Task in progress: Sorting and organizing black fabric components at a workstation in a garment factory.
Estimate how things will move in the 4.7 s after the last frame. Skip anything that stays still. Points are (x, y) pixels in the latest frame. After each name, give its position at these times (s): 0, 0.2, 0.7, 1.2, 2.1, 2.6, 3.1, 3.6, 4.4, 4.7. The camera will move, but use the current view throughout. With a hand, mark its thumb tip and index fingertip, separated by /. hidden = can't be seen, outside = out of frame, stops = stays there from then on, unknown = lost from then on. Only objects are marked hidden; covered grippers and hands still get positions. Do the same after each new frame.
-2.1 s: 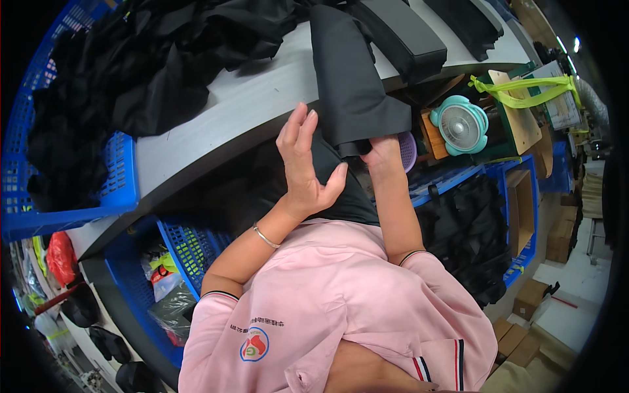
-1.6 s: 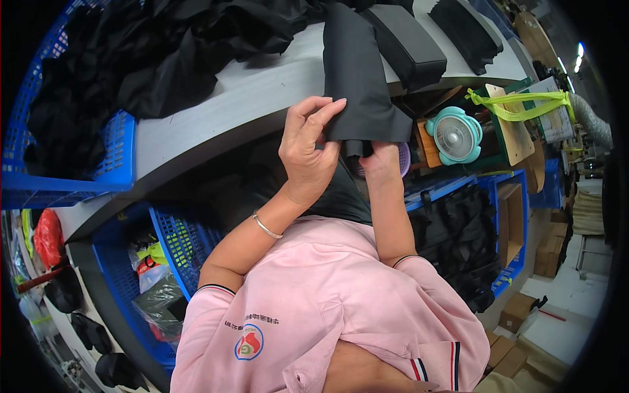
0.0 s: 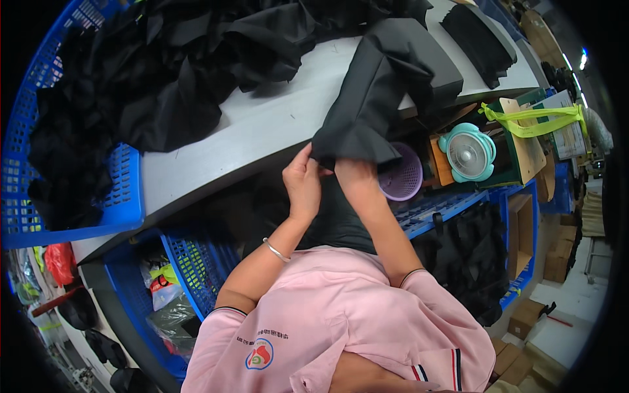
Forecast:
black fabric pouch with strap: (371, 93) (371, 90) (362, 89) (354, 115) (340, 182) (339, 187) (328, 179) (335, 183) (345, 156) (334, 176)
left hand: (314, 157)/(320, 140) (332, 158)/(342, 154) (328, 161)/(312, 139) (302, 154)/(302, 142) (320, 177)/(324, 166) (325, 178)/(328, 172) (309, 170)/(311, 163) (326, 183)/(325, 171) (328, 180)/(332, 181) (320, 174)/(320, 157)
right hand: (338, 147)/(336, 136) (340, 144)/(339, 126) (338, 141)/(337, 128) (336, 168)/(339, 143) (360, 183)/(356, 170) (358, 179)/(357, 174) (367, 192)/(361, 177) (361, 185)/(362, 174) (307, 268)/(306, 263) (416, 175)/(411, 170)

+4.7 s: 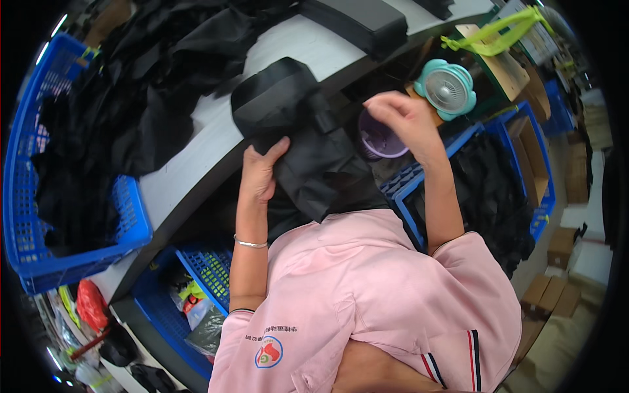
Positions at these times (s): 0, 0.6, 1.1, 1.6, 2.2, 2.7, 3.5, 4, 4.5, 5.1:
black fabric pouch with strap: (303, 140) (329, 127) (489, 185) hidden hidden hidden hidden hidden hidden hidden
black fabric pouch with strap: hidden hidden hidden hidden (218, 51) (247, 49) (338, 122) (351, 87) (279, 98) (318, 140)
left hand: (288, 141)/(285, 129) (316, 166)/(315, 143) (404, 243)/(429, 215) (502, 349)/(534, 323) (222, 102)/(219, 89) (251, 76)/(259, 60) (268, 86)/(269, 89) (376, 173)/(365, 125) (236, 78)/(244, 90) (299, 81)/(298, 98)
right hand: (373, 109)/(369, 107) (362, 142)/(358, 137) (499, 190)/(497, 191) (530, 213)/(536, 212) (244, 74)/(237, 67) (274, 89)/(265, 75) (305, 69)/(275, 68) (307, 57)/(295, 44) (275, 127)/(268, 121) (325, 105)/(320, 109)

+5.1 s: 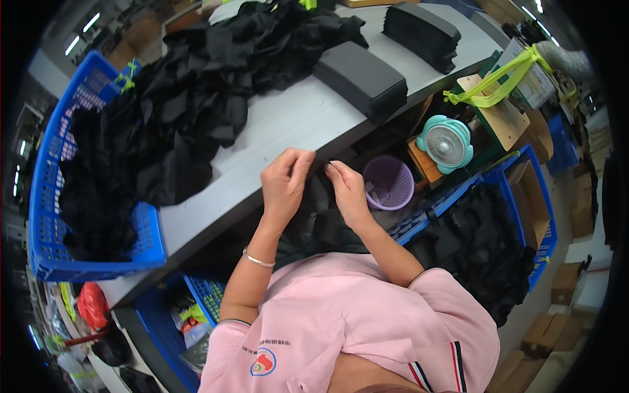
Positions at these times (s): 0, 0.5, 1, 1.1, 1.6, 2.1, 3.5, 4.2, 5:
black fabric pouch with strap: (316, 201) (318, 233) (250, 203) (243, 206) (253, 210) (249, 206) (264, 133) (286, 123) (278, 128)
left hand: (304, 152)/(302, 165) (314, 227)/(324, 222) (247, 161)/(235, 140) (235, 165)/(232, 147) (262, 182)/(261, 166) (257, 212)/(261, 196) (267, 174)/(267, 166) (273, 149)/(278, 135) (274, 154)/(272, 137)
right hand: (326, 170)/(322, 172) (292, 195)/(297, 190) (291, 196)/(289, 200) (298, 178)/(298, 175) (291, 152)/(286, 166) (275, 178)/(280, 164) (304, 93)/(303, 91) (304, 140)/(300, 138) (283, 147)/(282, 143)

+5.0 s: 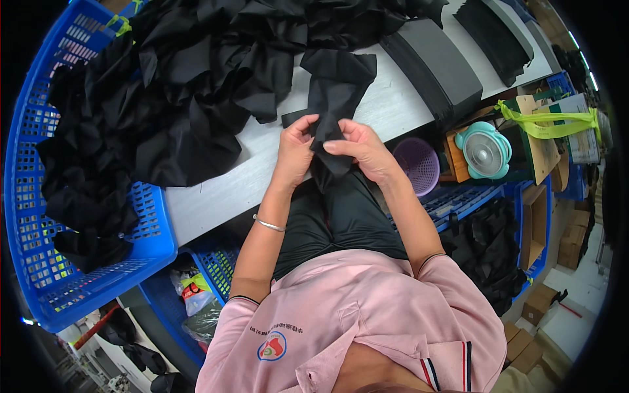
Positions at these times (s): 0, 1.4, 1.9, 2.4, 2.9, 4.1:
black stiffener panel: hidden hidden hidden (443, 53) (473, 63) (381, 210)
black stiffener panel: (442, 59) (449, 59) (465, 40) (431, 83) stops
left hand: (321, 137)/(322, 115) (347, 166)/(342, 136) (383, 206)/(388, 183) (373, 218)/(380, 200) (379, 216)/(386, 185) (335, 172)/(324, 155)
right hand: (338, 136)/(335, 127) (443, 83)/(447, 81) (463, 70)/(470, 74) (437, 76)/(440, 76) (479, 91)/(482, 88) (398, 229)/(395, 213)

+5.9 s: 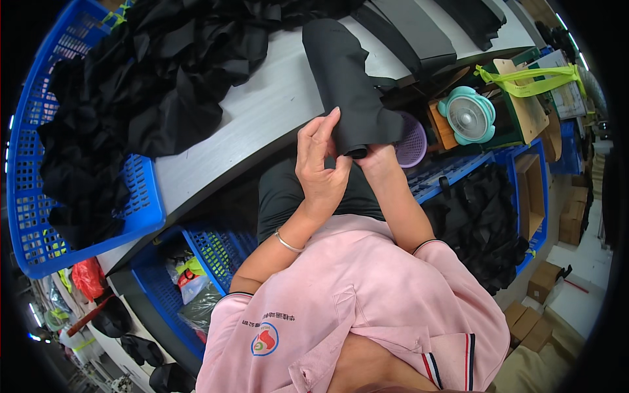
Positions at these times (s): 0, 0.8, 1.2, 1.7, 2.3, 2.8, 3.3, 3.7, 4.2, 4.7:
black fabric pouch with strap: (349, 86) (352, 79) (335, 72) (324, 68) (336, 79) (301, 140) (330, 162) (452, 230) (452, 301) (452, 301)
left hand: (339, 151)/(338, 113) (317, 139)/(311, 108) (303, 136)/(314, 142) (320, 140)/(329, 145) (286, 159)/(284, 157) (281, 153)/(281, 138) (305, 167)/(317, 149) (396, 199)/(401, 180) (383, 195)/(382, 188) (392, 206)/(390, 198)
right hand: (368, 103)/(349, 96) (356, 96)/(349, 88) (318, 119)/(318, 106) (301, 130)/(303, 119) (312, 131)/(319, 123) (345, 174)/(333, 175) (359, 165)/(351, 161) (474, 233)/(468, 237) (460, 282)/(467, 297) (439, 266)/(452, 275)

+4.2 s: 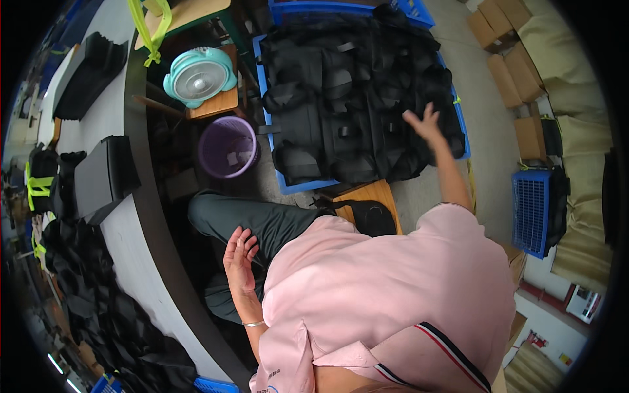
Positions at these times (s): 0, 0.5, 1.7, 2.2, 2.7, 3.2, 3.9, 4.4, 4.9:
black fabric pouch with strap: hidden hidden (380, 49) (380, 49) (380, 49) (380, 49) (380, 49) (357, 76) (345, 64)
left hand: (239, 240)/(240, 228) (253, 232)/(251, 223) (328, 168)/(318, 148) (306, 155)/(287, 135) unknown
right hand: (405, 114)/(431, 103) (381, 128)/(399, 111) (381, 141)/(383, 129) (309, 94)/(308, 67) (310, 92)/(315, 67) (401, 54)/(423, 51) (346, 81)/(355, 59) (356, 97)/(357, 82) (336, 85)/(341, 65)

